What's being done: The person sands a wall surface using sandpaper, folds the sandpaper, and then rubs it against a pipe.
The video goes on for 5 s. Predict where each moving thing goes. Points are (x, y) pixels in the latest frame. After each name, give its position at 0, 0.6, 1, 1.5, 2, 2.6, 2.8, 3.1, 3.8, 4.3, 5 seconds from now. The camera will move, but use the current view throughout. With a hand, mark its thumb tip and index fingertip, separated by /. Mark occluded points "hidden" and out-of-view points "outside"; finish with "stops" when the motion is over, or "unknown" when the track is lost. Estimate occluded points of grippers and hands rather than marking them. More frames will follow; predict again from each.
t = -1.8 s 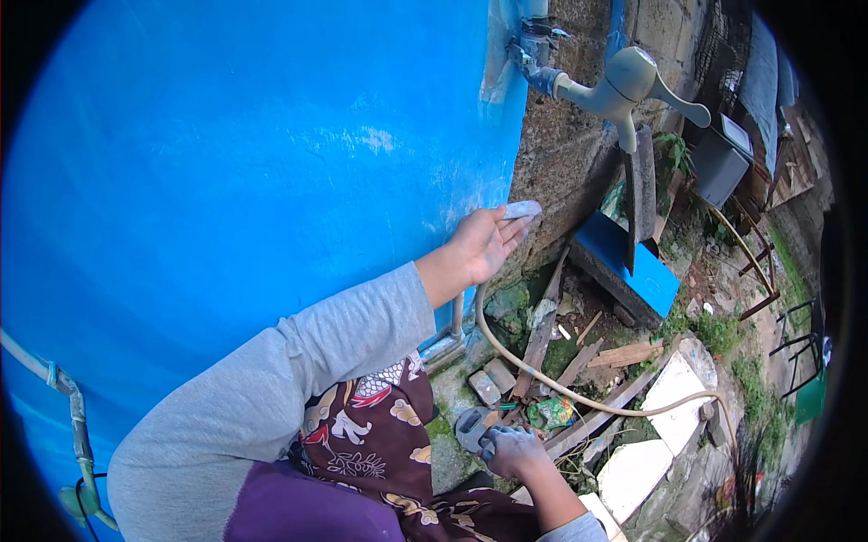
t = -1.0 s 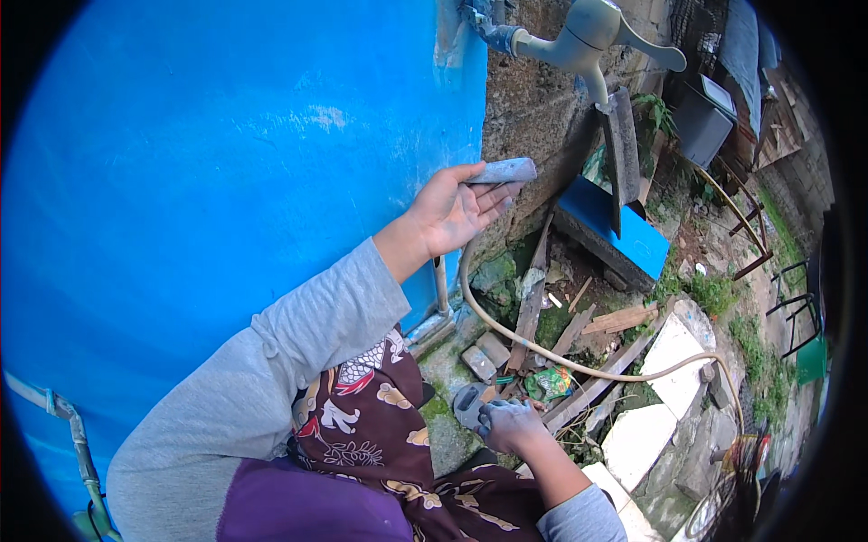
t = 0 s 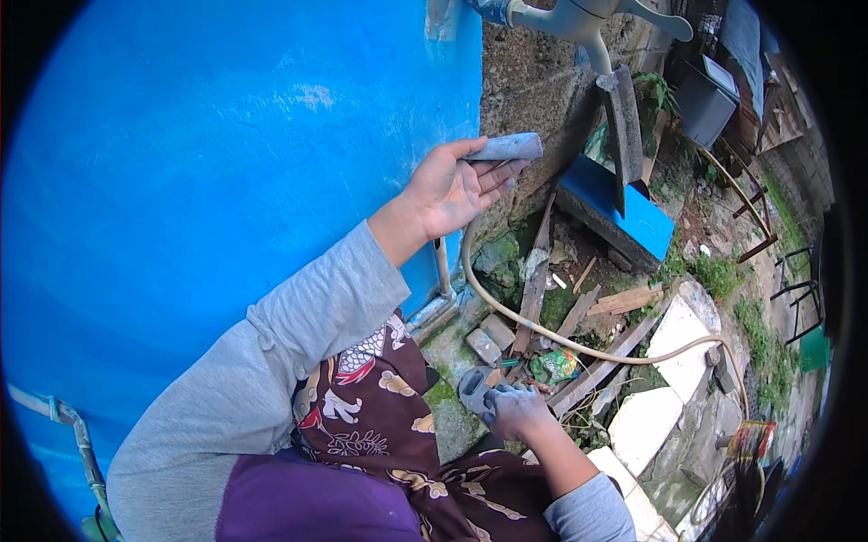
gray-blue piece of sandpaper: (505, 148) (494, 141) (480, 120) (495, 145) (472, 125) (478, 129) (498, 146) (538, 174) (550, 239) (548, 252) (535, 319)
left hand: (484, 139)/(509, 147) (471, 137)/(492, 137) (464, 127)/(485, 122) (477, 139)/(491, 138) (459, 130)/(477, 126) (466, 136)/(483, 128) (475, 141)/(488, 137) (518, 158)/(538, 162) (555, 273)/(560, 240) (554, 280)/(554, 258) (530, 208)/(521, 200)
right hand: (481, 417)/(494, 399) (484, 417)/(494, 399) (483, 416)/(495, 399) (484, 415)/(493, 396) (483, 415)/(491, 395) (482, 416)/(491, 399) (479, 415)/(490, 395) (490, 391)/(497, 380) (555, 309)/(534, 308) (550, 314)/(532, 306) (562, 314)/(555, 312)

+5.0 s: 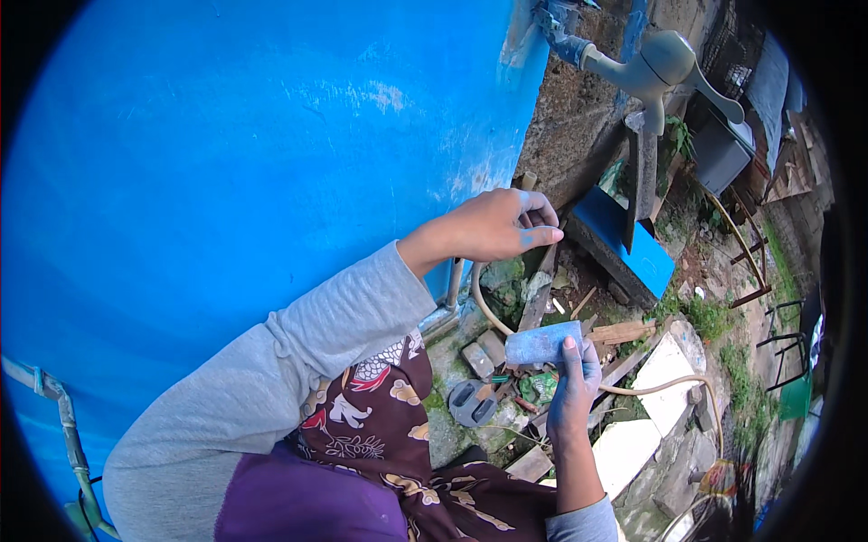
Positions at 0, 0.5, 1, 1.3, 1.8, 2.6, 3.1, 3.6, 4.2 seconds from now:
gray-blue piece of sandpaper: (544, 344) (520, 306) (470, 265) (483, 265) (484, 251) (485, 234) hidden hidden hidden
left hand: (559, 242)/(548, 230) (560, 214)/(557, 207) (560, 207)/(559, 203) (563, 209)/(561, 204) (538, 155)/(544, 152) (500, 127)/(520, 124) (501, 133)/(519, 123) (505, 135)/(523, 128) (493, 131)/(522, 121)
right hand: (570, 342)/(563, 339) (526, 293)/(533, 297) (484, 253)/(487, 257) (490, 246)/(496, 244) (491, 234)/(493, 231) (484, 208)/(489, 198) (481, 207)/(489, 197) (483, 200)/(493, 200) (476, 202)/(488, 197)

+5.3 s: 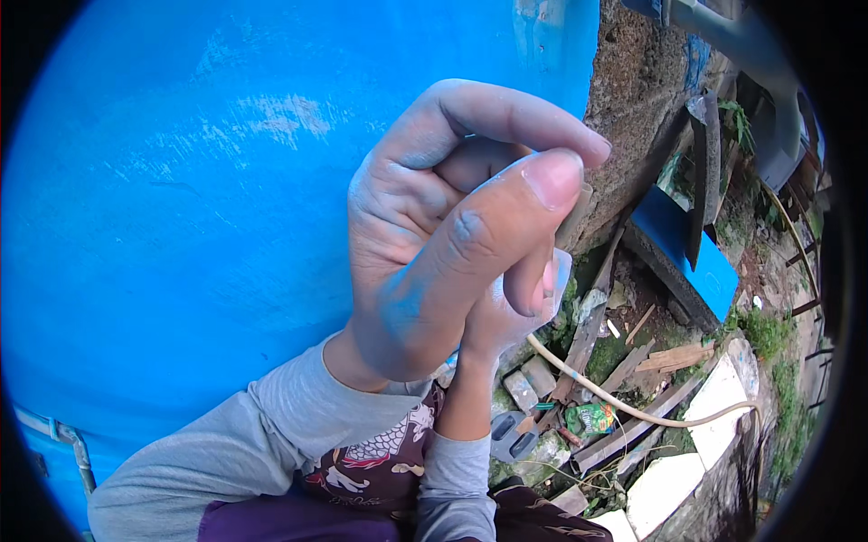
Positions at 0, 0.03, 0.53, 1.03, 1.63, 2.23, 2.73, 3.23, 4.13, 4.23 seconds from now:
left hand: (515, 152)/(590, 127) (516, 152)/(591, 126) (495, 143)/(582, 121) (431, 121)/(550, 85) (436, 123)/(550, 89) (457, 134)/(555, 108) (471, 134)/(568, 115) (491, 143)/(562, 125) (490, 139)/(556, 124) (483, 136)/(551, 119)

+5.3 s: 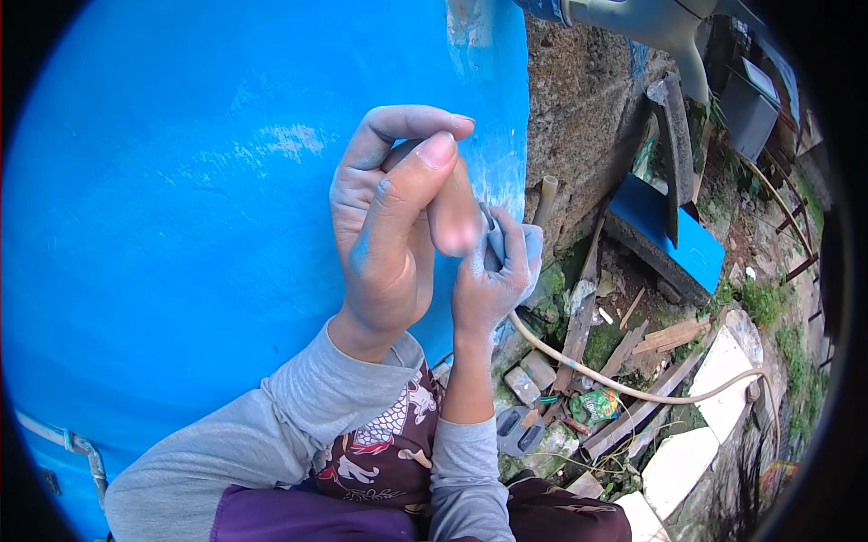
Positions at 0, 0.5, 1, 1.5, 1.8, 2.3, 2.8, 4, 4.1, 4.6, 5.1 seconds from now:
gray-blue piece of sandpaper: (495, 237) (484, 254) (500, 233) (494, 246) (508, 255) (511, 269) (511, 275) (483, 267) (504, 239) (527, 217) (537, 276)
left hand: (413, 143)/(468, 123) (424, 147)/(458, 126) (422, 147)/(464, 125) (416, 143)/(467, 123) (422, 143)/(463, 125) (426, 141)/(469, 123) (420, 141)/(467, 121) (412, 149)/(466, 123) (425, 149)/(471, 126) (438, 152)/(479, 134) (545, 309)/(584, 241)
right hand: (477, 217)/(489, 213) (471, 228)/(481, 222) (480, 217)/(491, 213) (476, 228)/(488, 226) (490, 239)/(499, 236) (502, 249)/(507, 249) (499, 254)/(504, 256) (468, 233)/(476, 229) (478, 215)/(486, 210) (512, 216)/(525, 194) (556, 276)/(556, 275)

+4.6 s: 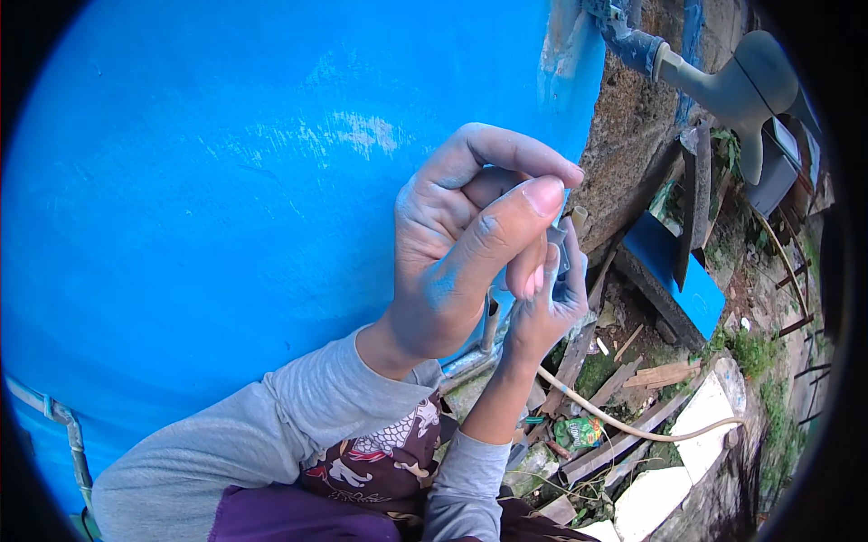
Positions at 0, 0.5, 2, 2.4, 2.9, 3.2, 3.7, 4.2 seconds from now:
gray-blue piece of sandpaper: (559, 247) (564, 308) (541, 289) (541, 290) (496, 250) (502, 250) (525, 253) (544, 255)
left hand: (525, 182)/(563, 171) (569, 341)/(617, 282) (571, 265)/(564, 246) (570, 270)/(562, 232) (427, 148)/(492, 108) (374, 144)/(437, 138) (379, 149)/(455, 155) (415, 156)/(501, 176)
right hand: (546, 243)/(560, 223) (581, 309)/(578, 307) (532, 332)/(543, 284) (521, 314)/(533, 283) (474, 274)/(507, 231) (462, 263)/(526, 236) unknown

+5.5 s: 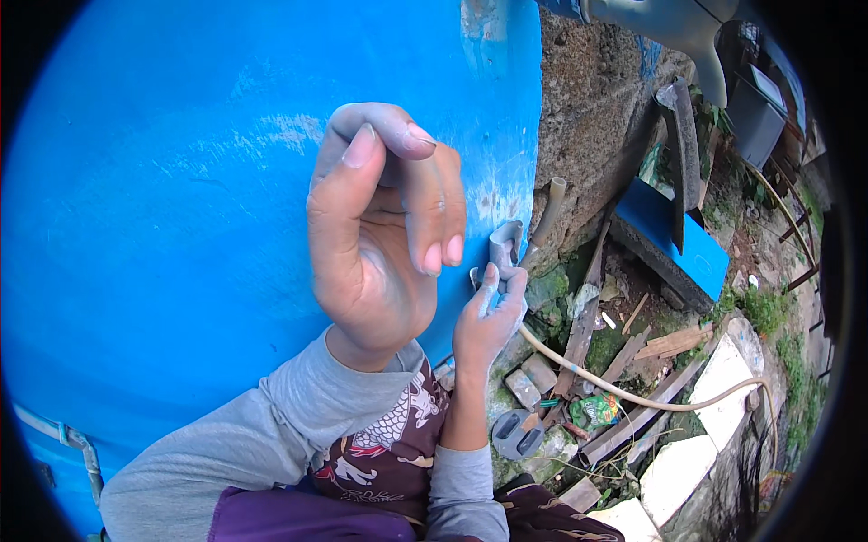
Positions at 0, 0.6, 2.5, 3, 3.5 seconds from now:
right hand: (491, 272)/(493, 279) (487, 278)/(492, 283) (483, 287)/(487, 292) (506, 282)/(509, 288) (520, 286)/(526, 289)

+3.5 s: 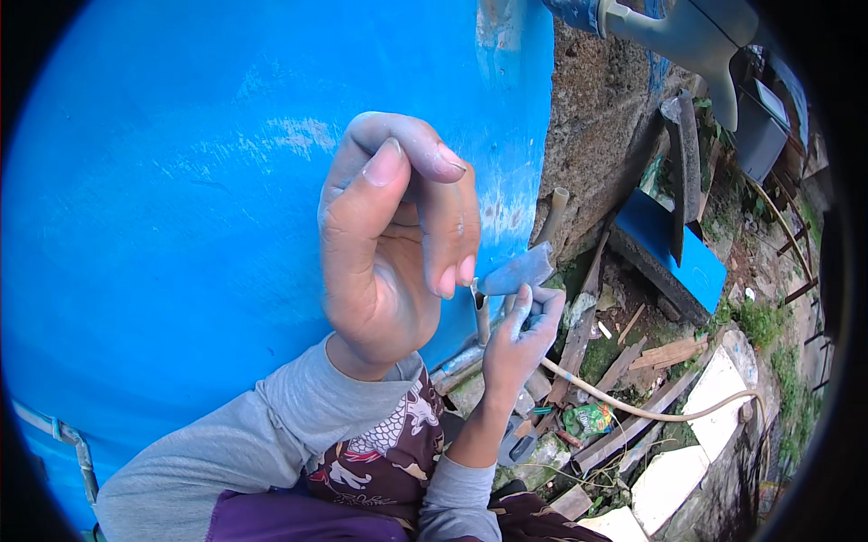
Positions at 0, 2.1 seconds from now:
gray-blue piece of sandpaper: (519, 271) (490, 265)
right hand: (522, 294)/(527, 298) (491, 290)/(494, 292)

